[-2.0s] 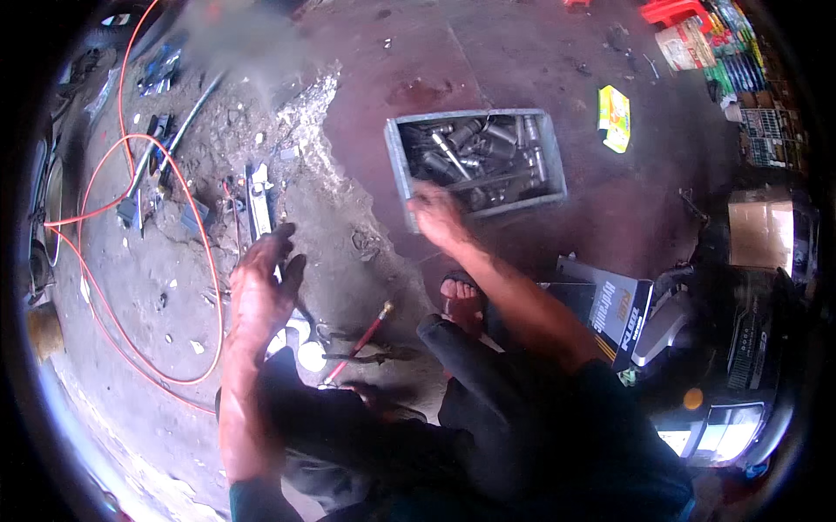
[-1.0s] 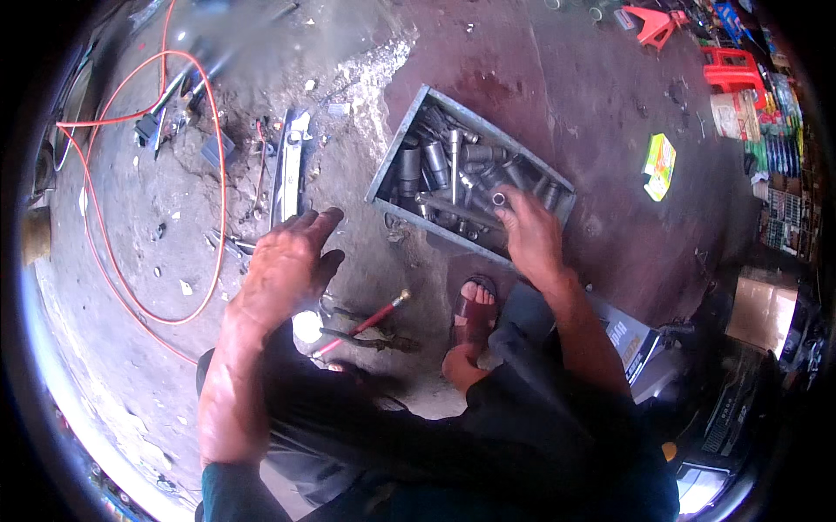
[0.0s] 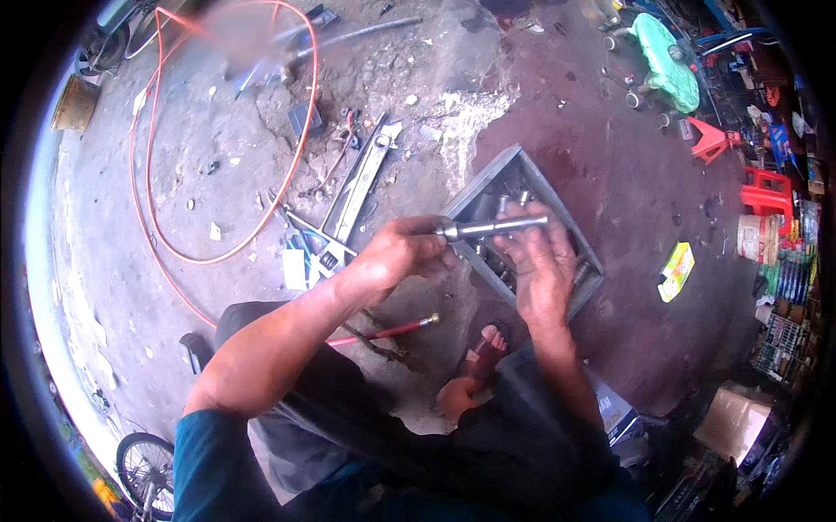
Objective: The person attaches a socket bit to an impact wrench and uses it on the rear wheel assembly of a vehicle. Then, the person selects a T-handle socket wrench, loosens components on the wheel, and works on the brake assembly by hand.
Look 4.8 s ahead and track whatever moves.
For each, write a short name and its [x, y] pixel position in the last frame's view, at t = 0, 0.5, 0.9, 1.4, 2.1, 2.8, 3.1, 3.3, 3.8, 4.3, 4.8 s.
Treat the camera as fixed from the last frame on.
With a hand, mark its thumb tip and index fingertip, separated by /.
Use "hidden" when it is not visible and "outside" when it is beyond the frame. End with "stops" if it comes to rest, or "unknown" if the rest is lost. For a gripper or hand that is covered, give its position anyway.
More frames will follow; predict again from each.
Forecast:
long steel socket bit: [494, 227] [452, 236] [589, 281] [561, 228] [204, 343] hidden hidden hidden hidden hidden hidden
blue cordless impact wrench: [196, 352] [196, 352] [196, 352] [216, 369] hidden hidden hidden hidden hidden hidden hidden
left hand: [443, 238]/[456, 233] [427, 253]/[433, 230] [206, 323]/[195, 305] [229, 369]/[224, 352] outside/[179, 518] unknown
right hand: [537, 229]/[532, 203] [469, 248]/[459, 225] [584, 258]/[574, 263] [566, 232]/[567, 233] [110, 239]/[127, 332] unknown

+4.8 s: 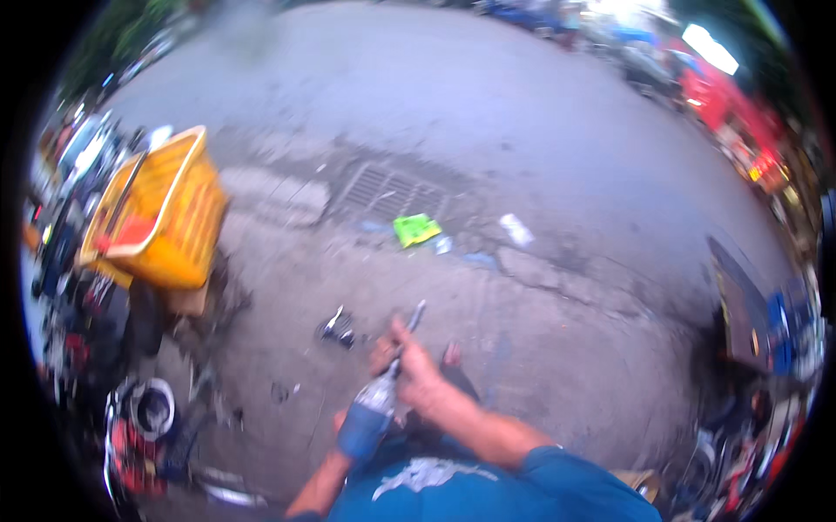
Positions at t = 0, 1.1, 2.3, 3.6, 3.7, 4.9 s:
long steel socket bit: [408, 333] [280, 187] [242, 286] [222, 280] stops
blue cordless impact wrench: [366, 420] [273, 202] [262, 283] [251, 283] stops
left hand: [393, 415]/[387, 397] [301, 218]/[286, 218] [275, 284]/[267, 294] [255, 284]/[247, 290] stops
right hand: [395, 316]/[395, 341] [271, 183]/[278, 191] [237, 289]/[241, 291] [227, 277]/[223, 282] [227, 277]/[223, 282] [218, 275]/[218, 280]

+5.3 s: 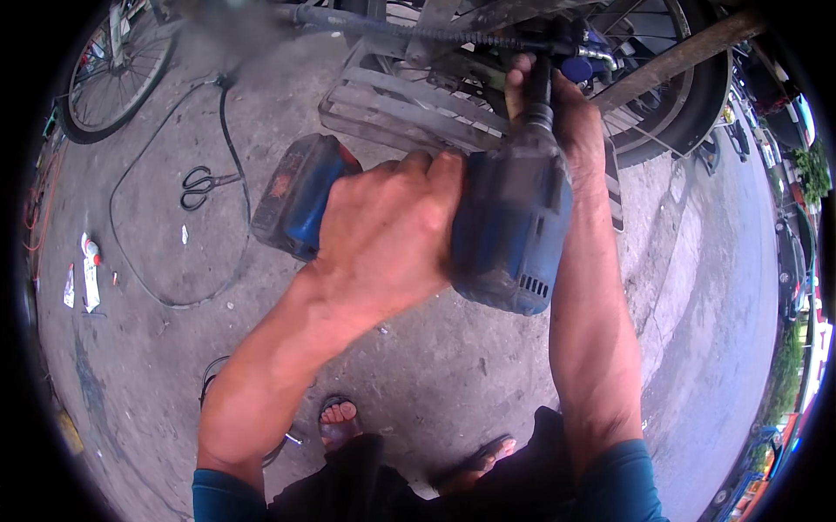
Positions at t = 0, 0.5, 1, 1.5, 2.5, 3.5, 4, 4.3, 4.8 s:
long steel socket bit: [541, 86] [540, 88] [532, 85] [525, 87] [561, 115] [570, 112] [566, 111] [525, 120] [493, 157]
blue cordless impact wrench: [477, 219] [477, 221] [473, 220] [464, 224] [472, 246] [497, 245] [489, 247] [443, 246] [391, 308]
left hand: [464, 218]/[447, 178] [452, 219]/[443, 185] [472, 234]/[453, 192] [461, 239]/[458, 179] [470, 256]/[481, 208] [482, 252]/[484, 210] [487, 262]/[486, 205] [453, 263]/[448, 216] [406, 296]/[403, 264]
right hand: [538, 75]/[530, 58] [556, 71]/[536, 59] [546, 63]/[526, 54] [540, 67]/[525, 65] [574, 102]/[555, 88] [574, 102]/[553, 91] [576, 93]/[557, 85] [568, 95]/[549, 84] [579, 107]/[563, 99]

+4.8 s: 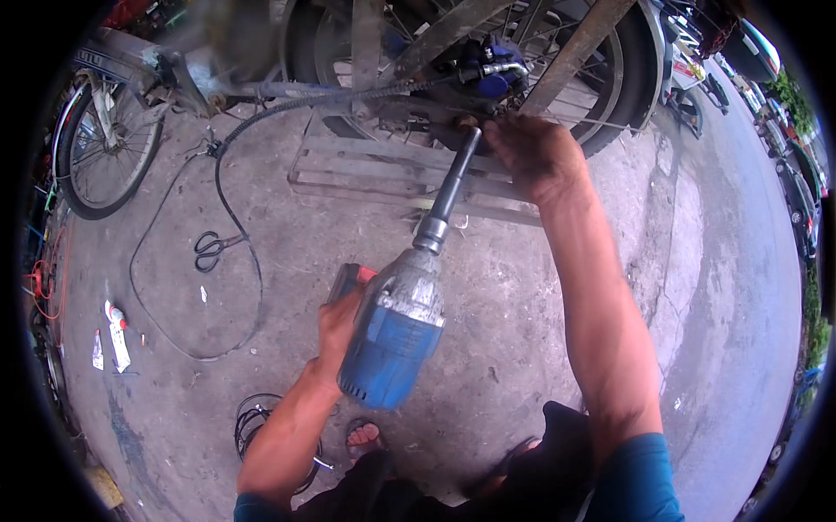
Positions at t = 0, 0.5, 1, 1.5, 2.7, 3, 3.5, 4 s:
long steel socket bit: [453, 183] [440, 234] [437, 254] [435, 314] [431, 323] [438, 306] [450, 136] [467, 118]
blue cordless impact wrench: [387, 333] [373, 366] [362, 384] [372, 371] [370, 378] [370, 409] [405, 293] [434, 260]
left hand: [398, 321]/[392, 293] [384, 352]/[378, 324] [364, 367]/[363, 347] [372, 381]/[384, 351] [370, 386]/[378, 363] [370, 401]/[370, 367] [421, 308]/[400, 251] [441, 264]/[433, 233]
right hand: [524, 116]/[508, 111] [562, 127]/[552, 122] [569, 129]/[560, 123] [542, 112]/[528, 115] [474, 260]/[470, 264] [460, 258]/[433, 262] [510, 116]/[504, 118] [488, 100]/[471, 106]

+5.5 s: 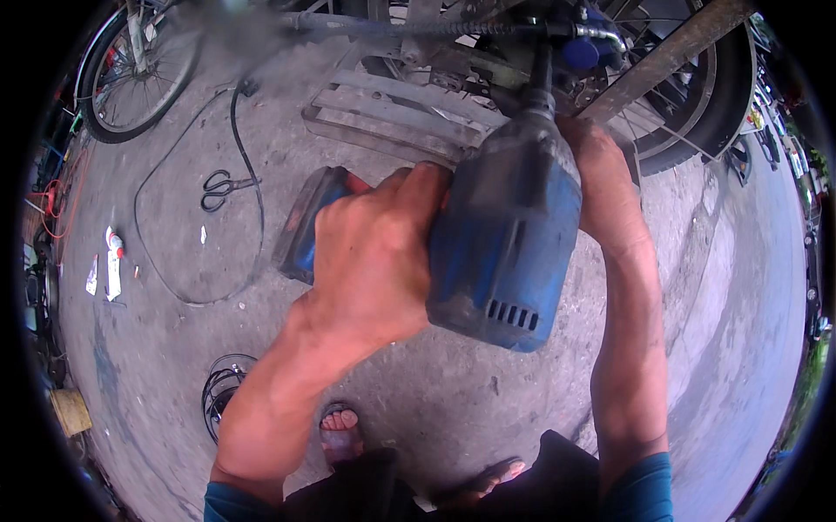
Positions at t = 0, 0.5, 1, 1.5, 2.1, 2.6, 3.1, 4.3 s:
long steel socket bit: [541, 72] [541, 75] [545, 72] [500, 168] [350, 261] [341, 260] [331, 261] [331, 261]
blue cordless impact wrench: [470, 238] [474, 239] [481, 238] [393, 338] [280, 331] [293, 326] stops
left hand: [451, 230]/[442, 198] [485, 248]/[453, 201] [495, 257]/[460, 207] [389, 323]/[377, 277] [279, 342]/[284, 311] [288, 332]/[291, 309] [382, 53]/[377, 2] [403, 51]/[400, 29]
right hand: [546, 127]/[540, 132] [548, 126]/[537, 129] [551, 126]/[542, 126] [557, 117]/[554, 112] [622, 70]/outside [621, 70]/outside [608, 51]/outside [599, 132]/[599, 89]

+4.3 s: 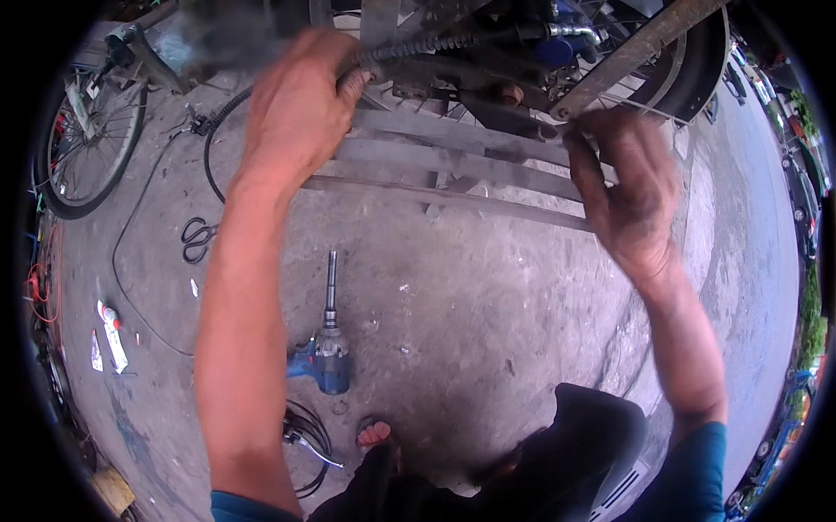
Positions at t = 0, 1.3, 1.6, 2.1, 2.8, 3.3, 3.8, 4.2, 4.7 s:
left hand: [364, 67]/[356, 43] [355, 58]/[344, 33] [351, 49]/[339, 24] [303, 73]/[283, 47] [322, 357]/[316, 348] [321, 338]/[315, 326] [332, 326]/[327, 315] [330, 331]/[325, 321] [335, 339]/[323, 323]
right hand: [585, 124]/[582, 81] [554, 105]/[560, 97] [543, 116]/[549, 108] [536, 121]/[538, 114] [534, 128]/[540, 113] [531, 130]/[544, 128] [531, 131]/[542, 117] [533, 132]/[539, 119] [538, 120]/[540, 101]

